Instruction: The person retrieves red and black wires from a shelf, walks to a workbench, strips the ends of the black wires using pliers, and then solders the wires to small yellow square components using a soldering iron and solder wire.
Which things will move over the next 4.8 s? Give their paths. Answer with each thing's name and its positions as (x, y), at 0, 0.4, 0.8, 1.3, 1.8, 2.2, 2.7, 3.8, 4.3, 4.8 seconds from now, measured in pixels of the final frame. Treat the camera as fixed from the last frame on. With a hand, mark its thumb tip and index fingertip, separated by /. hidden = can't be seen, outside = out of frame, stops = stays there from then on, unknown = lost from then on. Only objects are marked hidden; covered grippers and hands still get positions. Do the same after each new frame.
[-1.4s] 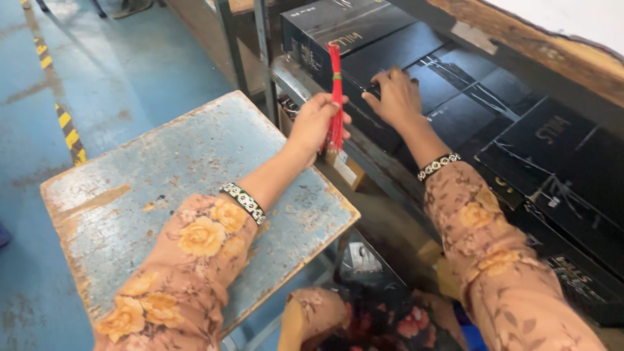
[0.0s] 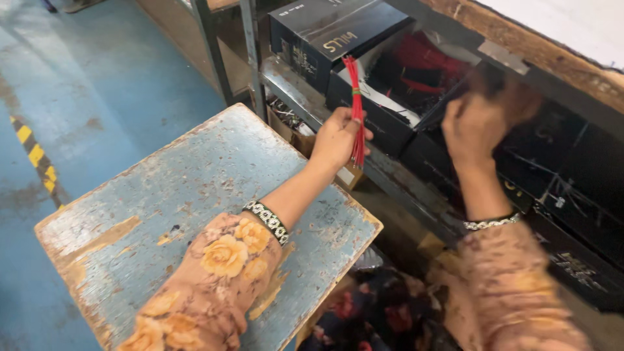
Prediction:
small red wire bundle with green band: (357, 110) (369, 136) (393, 201) (401, 258) (476, 215) (556, 239) hidden hidden (393, 187) (332, 170)
thick black and red wire bundle with yellow band: hidden hidden hidden hidden hidden hidden hidden (540, 165) (395, 205) (403, 209)
black shoebox lid: (492, 98) (519, 131) (569, 226) (589, 324) outside outside outside outside (473, 109) (473, 109)
left hand: (359, 118)/(365, 116) (370, 138)/(378, 134) (390, 199)/(400, 194) (383, 245)/(401, 241) (460, 212)/(444, 220) (546, 225)/(535, 240) (596, 213)/(619, 197) (526, 154)/(512, 145) (365, 193)/(363, 200) (309, 174)/(313, 168)
right hand: (467, 99)/(490, 76) (472, 137)/(484, 131) (486, 234)/(522, 217) (485, 293)/(536, 284) (506, 346)/(564, 342) outside outside (556, 301)/(587, 297) (444, 260)/(429, 249) (415, 204)/(395, 192)

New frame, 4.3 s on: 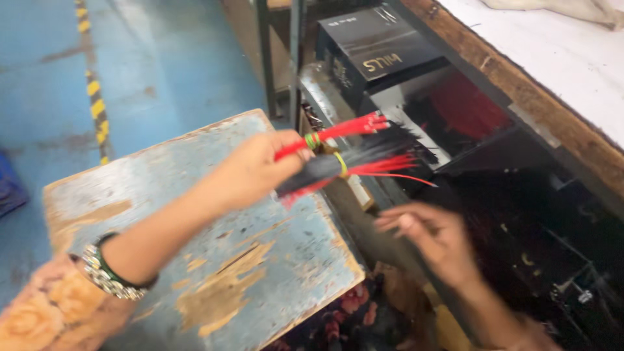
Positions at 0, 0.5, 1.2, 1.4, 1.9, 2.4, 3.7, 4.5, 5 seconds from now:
small red wire bundle with green band: (327, 137) (257, 128) (232, 124) (234, 117) (241, 140) (228, 132) stops
thick black and red wire bundle with yellow band: (343, 166) (353, 170) (337, 138) (340, 132) (342, 141) (329, 123) (325, 97) (330, 107) (339, 126)
left hand: (308, 158)/(309, 167) (241, 144)/(247, 138) (225, 145)/(223, 141) (235, 133)/(244, 129) (241, 151)/(250, 145) (272, 151)/(269, 142) (286, 139)/(305, 156) (308, 164)/(296, 157) (302, 178)/(300, 177)
right hand: (399, 216)/(385, 208) (364, 162)/(342, 154) (343, 137)/(325, 132) (347, 133)/(328, 129) (351, 136)/(330, 137) (339, 111)/(319, 116) (324, 106)/(313, 98) (325, 121)/(318, 108) (333, 138)/(327, 124)

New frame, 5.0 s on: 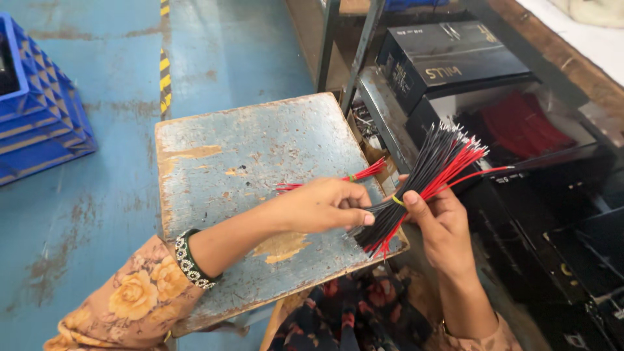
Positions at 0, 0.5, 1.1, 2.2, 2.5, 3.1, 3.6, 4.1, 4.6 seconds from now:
small red wire bundle with green band: (341, 179) (341, 179) (341, 179) (341, 179) (341, 179) (355, 57) (399, 69) hidden hidden
thick black and red wire bundle with yellow band: (417, 187) (420, 166) (508, 158) (510, 146) (456, 123) (358, 72) (406, 85) (414, 83) hidden
small bunch of black wires: (378, 207) (389, 186) (440, 187) (437, 154) (300, 49) (227, 70) (267, 61) (274, 48) (268, 117)
black shoebox lid: (551, 180) (551, 180) (551, 180) (551, 180) (551, 180) (551, 180) (551, 180) (478, 83) (459, 67)
left hand: (372, 223)/(366, 221) (388, 194)/(379, 204) (398, 197)/(381, 206) (409, 171)/(400, 185) (299, 61)/(307, 88) (228, 84)/(240, 112) (266, 95)/(271, 124) (271, 74)/(273, 104) (260, 145)/(257, 175)
right hand: (410, 196)/(405, 180) (390, 191)/(403, 167) (491, 148)/(490, 149) (477, 137)/(489, 134) (425, 137)/(432, 122) (362, 91)/(363, 77) (403, 94)/(412, 85) (416, 125)/(462, 121) (411, 140)/(429, 113)

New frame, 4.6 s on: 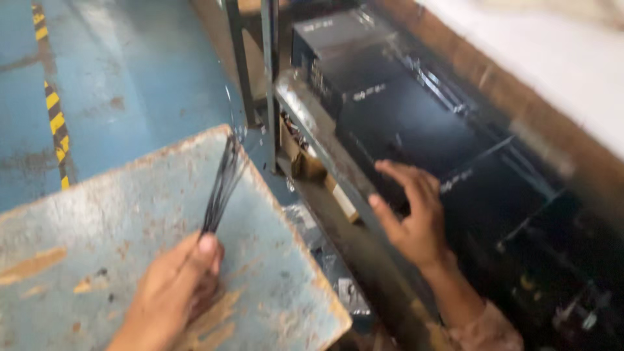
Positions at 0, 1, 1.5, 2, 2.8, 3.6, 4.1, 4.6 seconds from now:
small bunch of black wires: (216, 205) (355, 330) (332, 307) outside outside outside outside outside
left hand: (209, 239)/(216, 267) outside outside outside outside outside outside outside
right hand: (373, 196)/(384, 167) (403, 347)/(371, 319) (333, 320)/(323, 327) outside outside outside outside outside

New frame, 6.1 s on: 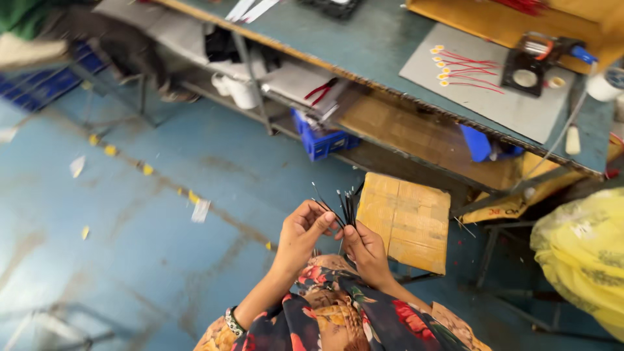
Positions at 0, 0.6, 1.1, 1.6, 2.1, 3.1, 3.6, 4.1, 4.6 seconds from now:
small bunch of black wires: (348, 222) (366, 127) (392, 69) (367, 37) (354, 47) (439, 79) (474, 115) (463, 126) (452, 119)
left hand: (328, 213)/(328, 216) (349, 101)/(352, 106) (379, 40)/(385, 44) (353, 5)/(353, 9) (338, 30)/(341, 30) (411, 80)/(410, 80) (470, 105)/(469, 104) (462, 112)/(462, 112) (462, 119)/(467, 120)
right hand: (349, 228)/(337, 237) (367, 136)/(358, 146) (393, 84)/(384, 96) (373, 54)/(365, 66) (358, 57)/(354, 69) (442, 80)/(431, 93) (478, 109)/(462, 115) (465, 126)/(449, 139) (454, 131)/(444, 147)

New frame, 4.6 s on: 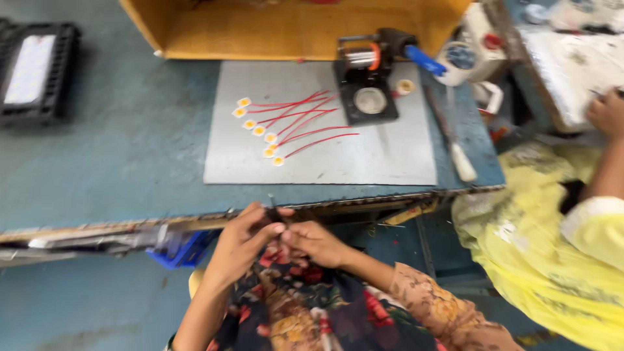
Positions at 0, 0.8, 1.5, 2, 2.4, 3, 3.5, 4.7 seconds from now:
small bunch of black wires: (276, 222) (243, 206) (261, 179) (274, 190) (281, 198) (236, 179) (276, 169) (357, 153)
left hand: (286, 227)/(292, 217) (208, 207)/(212, 200) (223, 187)/(227, 181) (242, 209)/(246, 201) (254, 218)/(262, 210) (218, 263)/(227, 254) (260, 206)/(276, 207) (264, 237)/(269, 236)
right hand: (289, 232)/(291, 251) (280, 200)/(288, 213) (261, 200)/(256, 172) (296, 157)/(286, 181) (279, 163)/(288, 193) (206, 168)/(232, 186) (265, 139)/(279, 168) (341, 142)/(343, 166)

